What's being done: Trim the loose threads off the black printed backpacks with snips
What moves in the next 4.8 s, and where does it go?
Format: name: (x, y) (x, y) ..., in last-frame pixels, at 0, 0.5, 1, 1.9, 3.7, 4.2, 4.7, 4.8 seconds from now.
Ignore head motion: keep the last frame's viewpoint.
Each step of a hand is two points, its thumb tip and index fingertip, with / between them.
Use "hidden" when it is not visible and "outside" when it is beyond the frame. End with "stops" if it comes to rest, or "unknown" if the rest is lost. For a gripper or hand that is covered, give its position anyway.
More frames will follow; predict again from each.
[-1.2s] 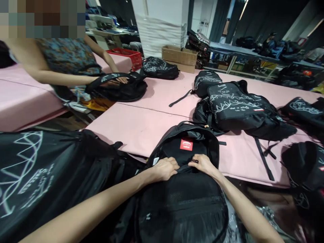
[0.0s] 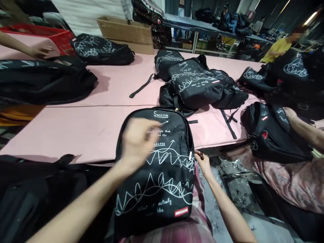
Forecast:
black backpack with white scribble print: (156, 172) (157, 170) (159, 167) (155, 170) hidden hidden (165, 132) (167, 136)
small black thread snips: (201, 156) (201, 155) (204, 158) (168, 201) hidden hidden (190, 180) (188, 183)
left hand: (156, 132)/(158, 126) (188, 148)/(188, 148) unknown
right hand: (195, 155)/(194, 152) (195, 154)/(193, 154) (199, 156)/(199, 159) (161, 201)/(156, 205) unknown

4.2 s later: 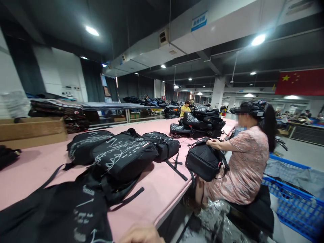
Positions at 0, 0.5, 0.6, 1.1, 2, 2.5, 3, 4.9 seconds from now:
black backpack with white scribble print: hidden (67, 241) outside outside outside outside outside outside

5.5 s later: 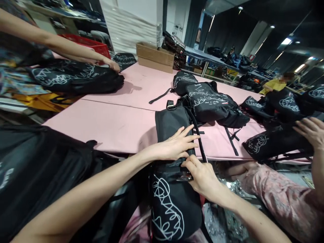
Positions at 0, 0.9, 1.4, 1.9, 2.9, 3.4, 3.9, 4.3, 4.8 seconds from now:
black backpack with white scribble print: (175, 172) (181, 170) (185, 166) (185, 163) (168, 159) (170, 157) (171, 157) (169, 161) (170, 164)
small black thread snips: (186, 175) (201, 189) (204, 212) (196, 194) (185, 168) (175, 164) (178, 164) (177, 166) (174, 128)
left hand: (187, 153)/(199, 147) (189, 182)/(188, 172) (177, 192)/(182, 197) (180, 191)/(180, 197) (173, 161)/(174, 161) (169, 159)/(168, 162) (174, 161)/(174, 165) (166, 131)/(164, 130) (165, 118)/(163, 121)
right hand: (189, 173)/(182, 166) (194, 192)/(192, 191) (198, 200)/(192, 202) (199, 197)/(190, 194) (184, 169)/(183, 165) (177, 165)/(176, 160) (178, 164)/(176, 161) (179, 168)/(176, 163) (176, 131)/(175, 127)

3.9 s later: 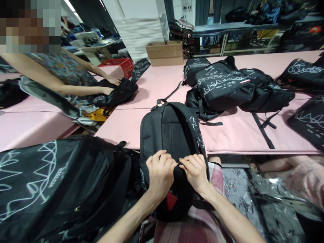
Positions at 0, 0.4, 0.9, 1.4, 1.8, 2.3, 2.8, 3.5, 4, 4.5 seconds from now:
black backpack with white scribble print: (172, 157) (170, 161) (170, 165) (171, 162) (171, 163) (172, 163) (171, 155) (190, 121) (199, 129) (197, 128)
small black thread snips: (181, 164) (179, 166) (173, 126) (169, 119) (169, 120) (173, 122) (230, 155) (220, 100) (276, 53) (290, 89)
left hand: (174, 161)/(176, 164) (157, 131)/(158, 130) (161, 116)/(161, 119) (162, 115)/(161, 120) (162, 116)/(162, 119) (141, 105)/(147, 116) (146, 84)/(139, 113) (180, 121)/(178, 135) (178, 144)/(181, 151) (190, 85)/(192, 64)
right hand: (181, 164)/(179, 160) (182, 169)/(178, 163) (174, 128)/(174, 124) (170, 122)/(170, 119) (170, 122)/(169, 119) (174, 125)/(173, 121) (197, 153)/(215, 125) (207, 95)/(222, 93) (268, 47)/(267, 56) (261, 81)/(261, 93)

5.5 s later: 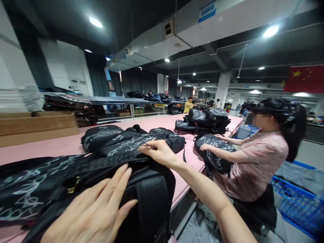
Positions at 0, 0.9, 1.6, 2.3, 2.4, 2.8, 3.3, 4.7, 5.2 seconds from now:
black backpack with white scribble print: (122, 202) (109, 220) (102, 231) (107, 231) (109, 229) (118, 222) (121, 214) (117, 233) (113, 238)
small black thread snips: (149, 145) (141, 144) (127, 159) (133, 145) (134, 147) (144, 148) (160, 141) (169, 186) (150, 172)
left hand: (129, 199)/(127, 169) (144, 209)/(131, 175) (147, 212)/(128, 193) (93, 172)/(100, 176) (102, 178)/(99, 188) (102, 164)/(102, 175) (142, 173)/(139, 186) (102, 191)/(101, 199) (94, 191)/(99, 201)
right hand: (139, 148)/(141, 152) (126, 158)/(129, 160) (117, 174)/(110, 174) (119, 157)/(136, 158) (120, 157)/(136, 159) (135, 162)/(142, 164) (152, 145)/(154, 153) (154, 190)/(171, 190) (145, 178)/(146, 168)

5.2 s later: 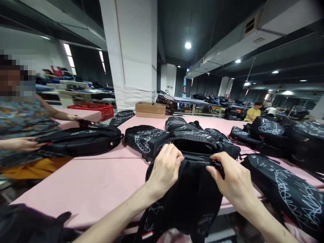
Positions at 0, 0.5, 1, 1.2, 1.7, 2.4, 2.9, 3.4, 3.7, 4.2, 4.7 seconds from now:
black backpack with white scribble print: (185, 192) (182, 194) (182, 197) (187, 199) (188, 191) (186, 192) (191, 189) (179, 240) (172, 231) (171, 227) (159, 212)
small black thread snips: (215, 163) (192, 160) (224, 164) (223, 155) (214, 140) (246, 156) (233, 192) (229, 162) (193, 206) (197, 204) (190, 172)
left hand: (180, 155)/(181, 162) (179, 157)/(180, 165) (177, 155)/(175, 172) (192, 150)/(191, 154) (191, 142)/(193, 143) (194, 140)/(192, 143) (158, 184)/(158, 195) (171, 160)/(174, 163) (164, 205)/(164, 207) (161, 201)/(161, 205) (136, 195)/(132, 194)
right hand: (210, 165)/(211, 158) (196, 163)/(196, 164) (211, 164)/(212, 159) (212, 155)/(214, 145) (206, 142)/(206, 148) (230, 152)/(229, 167) (212, 189)/(212, 191) (219, 166)/(216, 166) (186, 205)/(189, 212) (189, 201)/(194, 209) (184, 172)/(183, 179)

